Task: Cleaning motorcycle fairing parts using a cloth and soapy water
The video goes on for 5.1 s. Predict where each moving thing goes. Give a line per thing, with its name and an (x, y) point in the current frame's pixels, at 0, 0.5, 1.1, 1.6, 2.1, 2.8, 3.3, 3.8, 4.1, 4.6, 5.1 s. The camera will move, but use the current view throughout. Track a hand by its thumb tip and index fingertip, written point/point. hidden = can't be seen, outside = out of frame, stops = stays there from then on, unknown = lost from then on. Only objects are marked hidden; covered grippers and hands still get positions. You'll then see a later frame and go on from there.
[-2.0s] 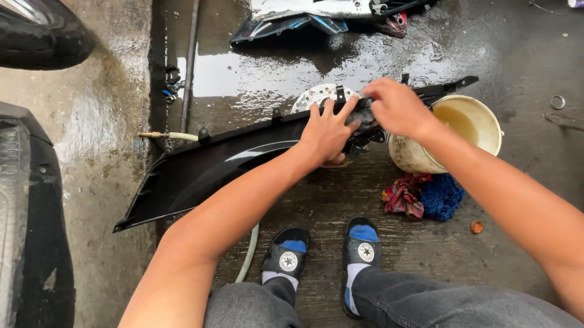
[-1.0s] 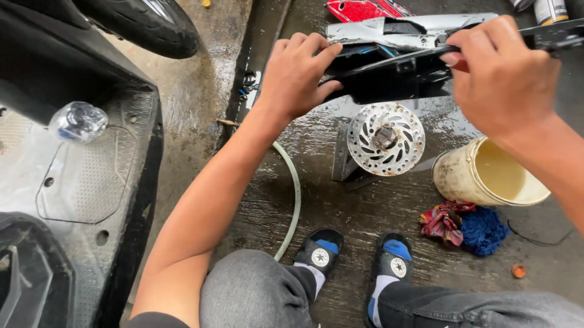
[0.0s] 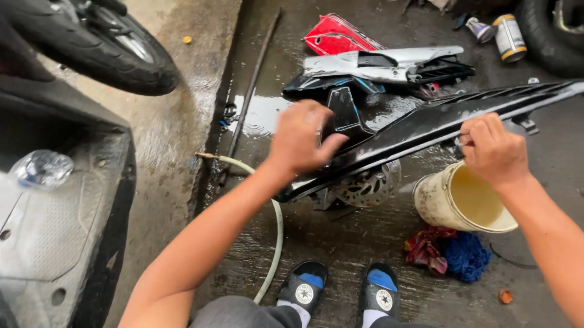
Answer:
long glossy black fairing panel: (415, 128) (420, 132) (364, 107) (358, 122) (375, 142) (405, 163) stops
small red scrubbing pad: (509, 112) (540, 103) (402, 174) (392, 170) (413, 160) (560, 197) (405, 192) (414, 184) (450, 164) (443, 145) (427, 158)
left hand: (342, 134)/(328, 113) (333, 149)/(330, 150) (338, 147)/(333, 149) (335, 157)/(322, 161) (353, 152)/(326, 157) (573, 187)/(570, 174) (404, 179)/(400, 177) (414, 172)/(406, 170) (451, 154)/(443, 151) (438, 138)/(430, 138) (422, 152)/(399, 151)
right hand: (473, 132)/(470, 133) (511, 90)/(537, 78) (382, 173)/(387, 160) (369, 174)/(384, 162) (406, 162)/(403, 147) (550, 191)/(551, 183) (456, 153)/(450, 156) (429, 156)/(425, 165) (451, 156)/(451, 147) (452, 154)/(447, 123) (429, 170)/(420, 141)

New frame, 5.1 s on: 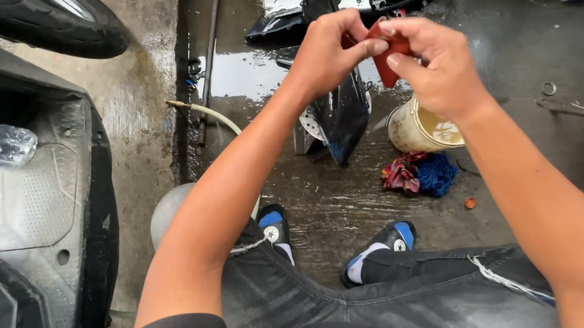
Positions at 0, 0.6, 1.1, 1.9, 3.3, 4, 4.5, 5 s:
long glossy black fairing panel: (341, 91) (348, 53) (348, 51) (348, 53) (347, 58) stops
small red scrubbing pad: (390, 52) (363, 98) (351, 112) (345, 135) (356, 137) (367, 125) (368, 117) (359, 118)
left hand: (384, 47)/(361, 50) (332, 119)/(336, 77) (327, 120)/(334, 78) (325, 118)/(334, 80) (323, 120)/(335, 80) (325, 120)/(333, 81) (324, 119)/(332, 78) (325, 119)/(330, 76)
right hand: (392, 64)/(380, 31) (361, 117)/(342, 110) (351, 139)/(329, 125) (354, 164)/(331, 150) (366, 172)/(344, 156) (363, 158)/(348, 134) (359, 151)/(351, 123) (355, 149)/(343, 124)

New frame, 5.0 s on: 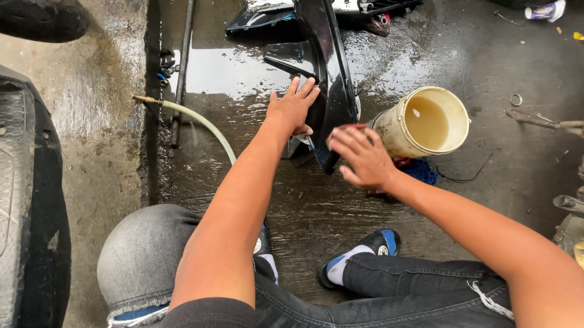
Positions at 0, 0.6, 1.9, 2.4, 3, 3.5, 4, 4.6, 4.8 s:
small red scrubbing pad: (345, 133) (332, 149) (328, 135) (327, 143) (340, 131) (351, 128) (355, 125) (343, 158) (349, 145)
right hand: (340, 164)/(328, 139) (336, 184)/(316, 165) (331, 164)/(312, 150) (333, 174)/(316, 160) (341, 160)/(322, 143) (348, 155)/(331, 137) (354, 157)/(338, 135) (351, 188)/(328, 177) (353, 174)/(332, 159)

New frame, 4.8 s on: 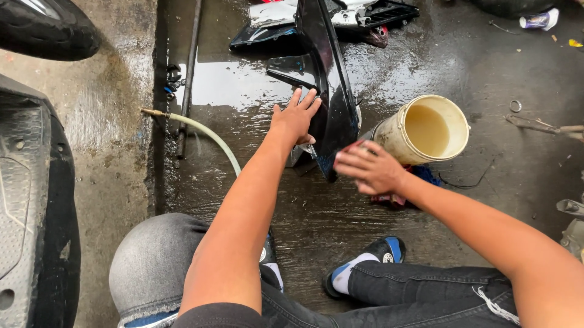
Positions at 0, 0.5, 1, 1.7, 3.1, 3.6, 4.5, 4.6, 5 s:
small red scrubbing pad: (349, 151) (345, 136) (344, 124) (329, 143) (335, 140) (340, 135) (343, 159) (353, 145) (347, 149)
right hand: (354, 179)/(333, 165) (346, 165)/(328, 147) (341, 154)/(327, 132) (334, 173)/(316, 160) (337, 167)/(317, 154) (340, 163)/(319, 147) (348, 189)/(327, 173) (353, 175)/(336, 154) (350, 178)/(328, 164)

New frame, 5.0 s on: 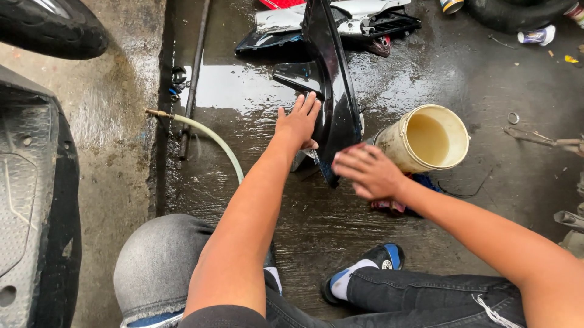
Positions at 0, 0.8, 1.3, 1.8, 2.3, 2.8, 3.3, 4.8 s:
small red scrubbing pad: (349, 151) (333, 147) (342, 131) (353, 123) (355, 144) (358, 146) (356, 143) (344, 134)
right hand: (352, 180)/(330, 165) (338, 178)/(318, 167) (341, 162)/(324, 143) (350, 152)/(334, 132) (355, 175)/(336, 157) (358, 178)/(343, 158) (354, 175)/(339, 154) (338, 161)/(325, 138)

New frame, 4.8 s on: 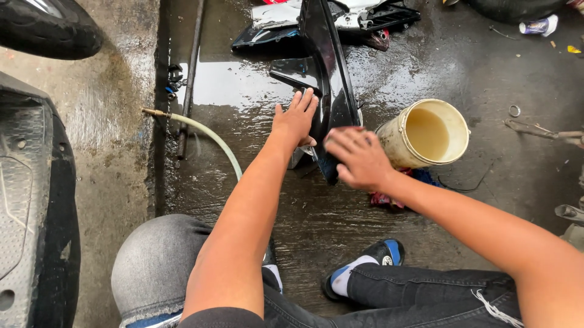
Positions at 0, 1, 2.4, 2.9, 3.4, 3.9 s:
small red scrubbing pad: (343, 134) (335, 142) (339, 151) (338, 161) (334, 156) (332, 143)
right hand: (337, 161)/(324, 139) (336, 173)/(316, 156) (345, 180)/(321, 164) (348, 192)/(322, 178) (342, 187)/(321, 173) (338, 168)/(315, 159)

